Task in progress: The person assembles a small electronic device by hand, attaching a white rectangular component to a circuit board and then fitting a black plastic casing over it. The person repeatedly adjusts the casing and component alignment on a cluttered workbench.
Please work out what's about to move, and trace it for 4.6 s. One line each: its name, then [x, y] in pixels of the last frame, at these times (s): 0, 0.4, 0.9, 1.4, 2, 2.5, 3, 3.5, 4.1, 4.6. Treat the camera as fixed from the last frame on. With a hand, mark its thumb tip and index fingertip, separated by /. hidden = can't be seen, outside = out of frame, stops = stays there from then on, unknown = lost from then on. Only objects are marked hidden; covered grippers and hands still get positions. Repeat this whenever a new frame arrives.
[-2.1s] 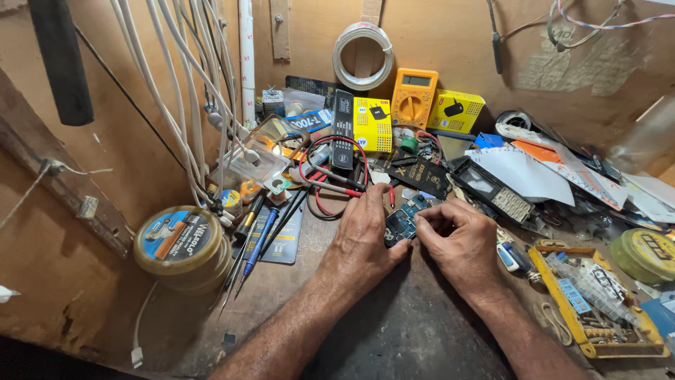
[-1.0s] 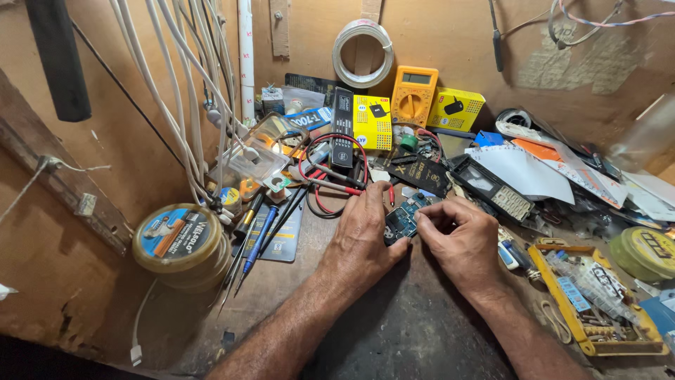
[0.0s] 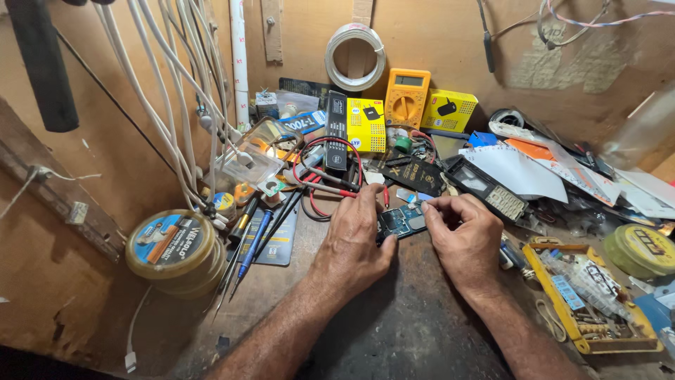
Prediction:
small blue circuit board in black frame: [403, 221] [409, 221] [414, 220] [411, 219] [403, 218] [387, 203] [380, 200] [380, 200] [399, 233] [392, 234]
white rectangular metal component: hidden hidden hidden hidden hidden hidden hidden hidden [453, 195] [417, 207]
left hand: [391, 238]/[379, 187] [407, 252]/[402, 194] [412, 253]/[402, 201] [407, 253]/[399, 206] [393, 241]/[379, 188] [382, 222]/[357, 173] [378, 220]/[353, 168] [379, 219]/[354, 170] [378, 243]/[378, 197] [390, 211]/[387, 189]
right hand: [425, 205]/[431, 203] [427, 204]/[434, 202] [430, 204]/[435, 202] [432, 203]/[439, 201] [434, 212]/[441, 210] [436, 250]/[441, 244] [425, 212]/[430, 200] [432, 191]/[435, 195] [472, 188]/[469, 189] [434, 196]/[430, 196]

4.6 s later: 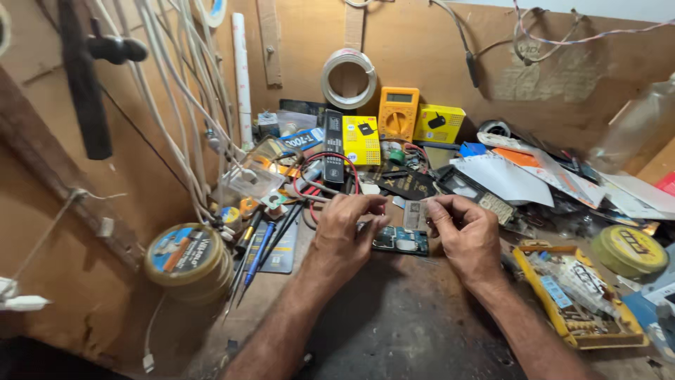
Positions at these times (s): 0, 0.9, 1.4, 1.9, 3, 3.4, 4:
small blue circuit board in black frame: [397, 241] [397, 241] [387, 236] [386, 237] [380, 237] [377, 236] [383, 234]
white rectangular metal component: [415, 215] [386, 219] [393, 227] [382, 234] stops
left hand: [388, 219]/[385, 199] [376, 208]/[379, 202] [358, 211]/[359, 199] [357, 220]/[361, 204] stops
right hand: [429, 204]/[426, 204] [384, 241]/[386, 198] [393, 246]/[400, 219] [380, 253]/[387, 225] [381, 265]/[376, 241] [380, 261]/[374, 236] [383, 262]/[378, 245]

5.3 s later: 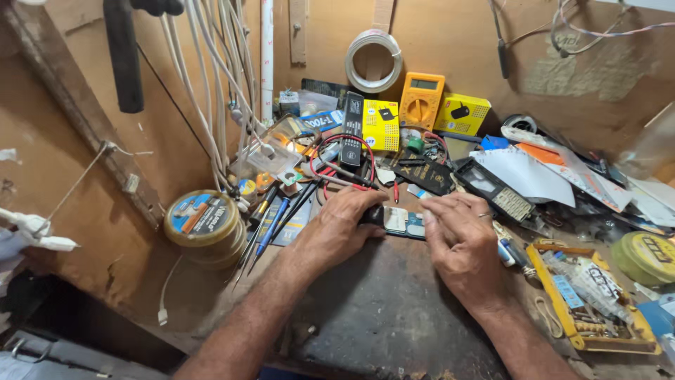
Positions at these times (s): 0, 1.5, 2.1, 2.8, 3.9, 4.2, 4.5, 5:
small blue circuit board in black frame: [401, 222] [421, 212] [408, 212] [400, 214] [403, 214] stops
white rectangular metal component: [395, 220] [410, 207] [403, 208] stops
left hand: [383, 233]/[385, 196] [391, 190]/[399, 191] [387, 197]/[392, 199] [387, 199]/[391, 197] [385, 197]/[392, 196] [386, 197]/[393, 196] [386, 198]/[391, 197] [388, 197]/[391, 189]
right hand: [427, 217]/[425, 201] [414, 229]/[437, 184] [407, 230]/[401, 207] [409, 233]/[399, 215] [407, 234]/[408, 195] [409, 231]/[410, 195] [408, 229]/[412, 191] [419, 212]/[428, 182]

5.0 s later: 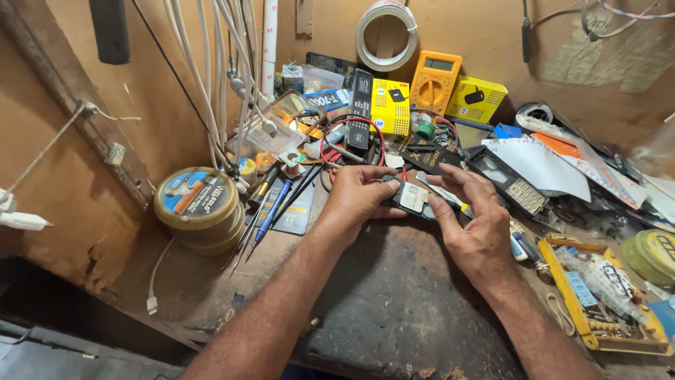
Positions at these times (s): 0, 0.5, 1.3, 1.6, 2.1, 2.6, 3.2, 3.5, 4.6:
small blue circuit board in black frame: [417, 201] [420, 203] [418, 203] [418, 203] [420, 203] [422, 202] [427, 203] [433, 199] [414, 189]
white rectangular metal component: [412, 197] [413, 197] [412, 199] [413, 199] [415, 197] [417, 201] [424, 199] [428, 194] [408, 182]
left hand: [396, 183]/[399, 175] [395, 185]/[398, 175] [397, 186]/[399, 178] [397, 184]/[400, 177] [411, 199]/[401, 180] [413, 202]/[404, 181] [418, 197]/[409, 174] [409, 179]/[411, 171] [394, 177]/[390, 157]
right hand: [431, 200]/[443, 168] [415, 215]/[436, 172] [416, 215]/[434, 176] [416, 215]/[432, 178] [417, 217]/[436, 175] [431, 197]/[434, 189] [436, 194]/[435, 194] [447, 186]/[443, 184] [428, 211]/[446, 174]

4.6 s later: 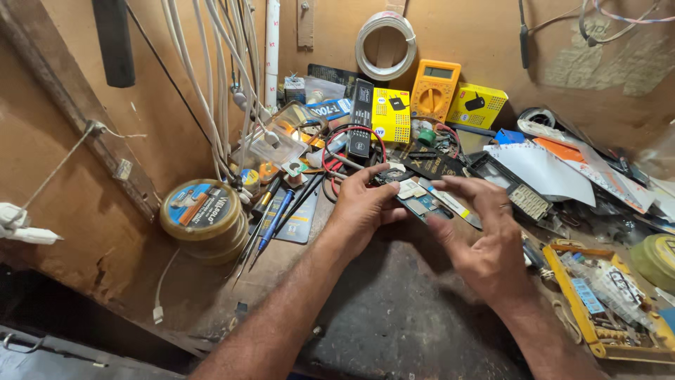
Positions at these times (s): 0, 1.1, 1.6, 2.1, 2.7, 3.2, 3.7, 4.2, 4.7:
small blue circuit board in black frame: [416, 195] [413, 204] [409, 204] [408, 202] [408, 200] [419, 203] [425, 209] [434, 195] [429, 203]
white rectangular metal component: [409, 189] [406, 196] [403, 197] [402, 195] [405, 196] [416, 193] [421, 199] hidden hidden
left hand: [396, 184]/[391, 164] [391, 180]/[394, 170] [389, 182]/[392, 170] [385, 182]/[392, 170] [390, 180]/[396, 169] [413, 196]/[398, 166] [421, 202]/[410, 169] [424, 199]/[419, 161] [422, 199]/[425, 188]
right hand: [428, 218]/[445, 181] [416, 232]/[423, 193] [413, 235]/[409, 201] [415, 227]/[426, 194] [416, 232]/[420, 198] [442, 200]/[444, 199] [437, 207]/[435, 212] [444, 203]/[449, 198] [435, 210]/[441, 197]

